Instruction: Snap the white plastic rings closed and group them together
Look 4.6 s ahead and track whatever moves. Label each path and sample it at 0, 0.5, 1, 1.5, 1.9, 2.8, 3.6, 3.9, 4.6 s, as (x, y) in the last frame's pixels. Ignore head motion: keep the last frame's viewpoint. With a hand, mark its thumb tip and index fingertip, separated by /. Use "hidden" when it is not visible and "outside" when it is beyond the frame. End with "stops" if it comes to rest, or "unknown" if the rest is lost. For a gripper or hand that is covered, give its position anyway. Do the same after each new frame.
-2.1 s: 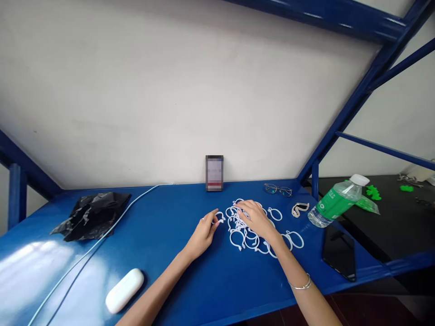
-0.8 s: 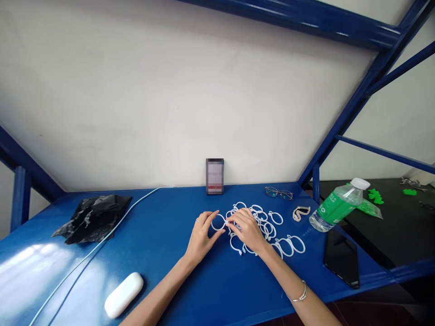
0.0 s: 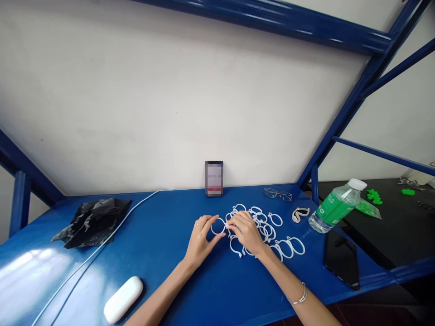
white plastic snap ring: (217, 225) (218, 227) (219, 226) (218, 227) (218, 227) (217, 226) (203, 222) stops
left hand: (223, 233)/(220, 217) (223, 233)/(220, 216) (222, 232)/(221, 216) (224, 234)/(220, 217) (224, 235)/(220, 217) (223, 233)/(219, 217) (206, 224)/(204, 216) (209, 225)/(207, 215) (225, 238)/(229, 220)

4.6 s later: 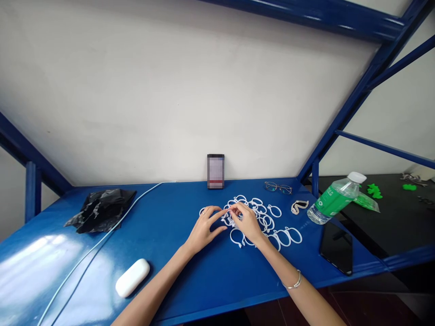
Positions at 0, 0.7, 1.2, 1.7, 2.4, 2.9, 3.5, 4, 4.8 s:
white plastic snap ring: (229, 216) (226, 220) (219, 215) (219, 214) (219, 215) (219, 215) (220, 216) (219, 216) (204, 213)
left hand: (225, 226)/(229, 210) (229, 230)/(230, 212) (222, 220)/(222, 207) (223, 221)/(222, 204) (224, 221)/(221, 207) (225, 222)/(222, 208) (225, 223)/(222, 209) (224, 222)/(222, 209) (207, 212)/(205, 204)
right hand: (232, 210)/(229, 212) (226, 216)/(225, 216) (227, 215)/(224, 207) (228, 212)/(227, 211) (228, 212)/(227, 212) (228, 212)/(229, 214) (228, 213)/(229, 217) (228, 213)/(229, 217) (228, 231)/(221, 227)

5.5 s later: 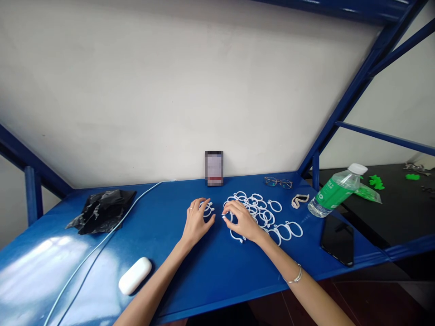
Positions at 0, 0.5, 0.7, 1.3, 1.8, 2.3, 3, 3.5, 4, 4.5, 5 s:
white plastic snap ring: (228, 216) (221, 213) (219, 211) (220, 212) (220, 214) (216, 210) (204, 210) (205, 209) hidden hidden hidden
white plastic snap ring: hidden hidden hidden hidden hidden hidden hidden (228, 208) (227, 208) (222, 213) (217, 212)
left hand: (212, 213)/(212, 200) (225, 220)/(224, 204) (223, 219)/(222, 202) (224, 220)/(222, 204) (224, 221)/(223, 205) (220, 215)/(219, 201) (206, 211)/(206, 201) (208, 212)/(206, 203) (219, 215)/(217, 202) (221, 217)/(224, 218) (214, 207)/(217, 220)
right hand: (226, 217)/(223, 216) (228, 211)/(226, 208) (228, 210)/(225, 205) (228, 208)/(229, 211) (228, 209)/(230, 213) (231, 206)/(226, 205) (233, 214)/(224, 211) (229, 212)/(219, 210) (230, 205)/(227, 205) (229, 205)/(230, 210) (228, 210)/(223, 206)

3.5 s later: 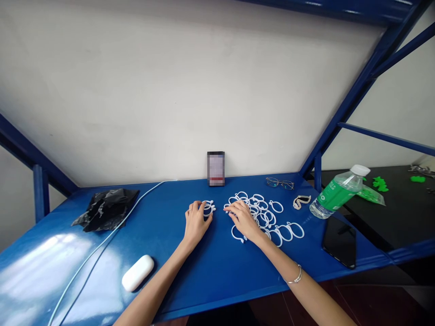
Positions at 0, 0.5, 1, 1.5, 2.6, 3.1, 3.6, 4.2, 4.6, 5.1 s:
white plastic snap ring: (230, 208) (228, 208) (223, 213) (219, 212) (220, 214) (220, 215) (206, 205) (207, 208) (207, 208) hidden
left hand: (209, 212)/(208, 203) (220, 215)/(219, 202) (223, 217)/(225, 218) (216, 207)/(218, 220) (226, 221)/(222, 209) (226, 221)/(222, 210) (211, 207)/(207, 197) (209, 211)/(207, 203) (209, 211)/(206, 201) (220, 215)/(218, 198)
right hand: (230, 212)/(221, 210) (231, 205)/(229, 205) (231, 205)/(231, 210) (229, 210)/(224, 206) (231, 210)/(227, 213) (230, 210)/(228, 215) (232, 211)/(228, 203) (233, 213)/(231, 211) (234, 211)/(232, 213) (231, 208)/(227, 209)

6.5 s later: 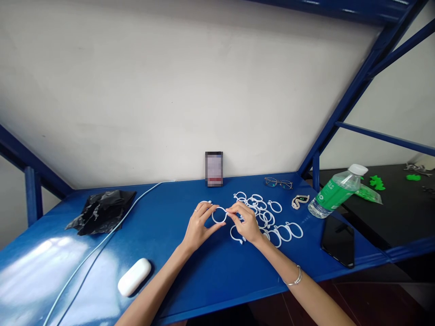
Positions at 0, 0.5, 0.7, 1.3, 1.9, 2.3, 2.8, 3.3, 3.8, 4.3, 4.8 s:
white plastic snap ring: (219, 215) (215, 210) (205, 205) (205, 207) (205, 208) hidden hidden hidden hidden hidden hidden
white plastic snap ring: (241, 197) (241, 197) (241, 197) (241, 197) (241, 197) (238, 197) (232, 194) (220, 210) (218, 211) (219, 212) (220, 214)
left hand: (223, 222)/(220, 208) (220, 216)/(217, 203) (210, 208)/(206, 200) (207, 211)/(203, 203) (208, 211)/(204, 201) (207, 211)/(203, 201) (209, 208)/(205, 194) (220, 218)/(216, 197) (221, 218)/(219, 201) (222, 220)/(221, 204) (224, 222)/(222, 210)
right hand: (230, 212)/(226, 214) (229, 210)/(223, 206) (233, 206)/(227, 201) (236, 208)/(230, 205) (234, 207)/(234, 201) (234, 208)/(233, 203) (234, 204)/(226, 198) (225, 212)/(215, 210) (226, 211)/(222, 207) (228, 208)/(225, 206) (229, 210)/(226, 211)

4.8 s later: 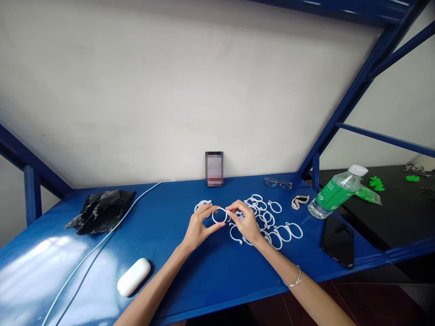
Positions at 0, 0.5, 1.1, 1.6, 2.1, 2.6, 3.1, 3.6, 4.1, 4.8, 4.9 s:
white plastic snap ring: (220, 215) (219, 216) (203, 205) (202, 207) (202, 207) hidden hidden hidden hidden hidden hidden
white plastic snap ring: hidden hidden (236, 218) (236, 218) (235, 217) (230, 212) (227, 216) (218, 204) (219, 206) (218, 213) (218, 213)
left hand: (224, 222)/(222, 210) (224, 223)/(222, 212) (206, 206)/(200, 198) (205, 209)/(200, 202) (206, 208)/(200, 199) (221, 218)/(220, 213) (227, 225)/(228, 222) (218, 212)/(224, 212) (218, 213)/(222, 209) (222, 221)/(220, 203) (223, 223)/(221, 204)
right hand: (229, 210)/(226, 212) (229, 211)/(227, 214) (237, 203)/(231, 203) (237, 208)/(230, 205) (232, 212)/(227, 215) (235, 204)/(231, 205) (231, 209)/(230, 213) (229, 211)/(225, 200) (230, 209)/(226, 206) (229, 212)/(225, 211) (229, 212)/(226, 213)

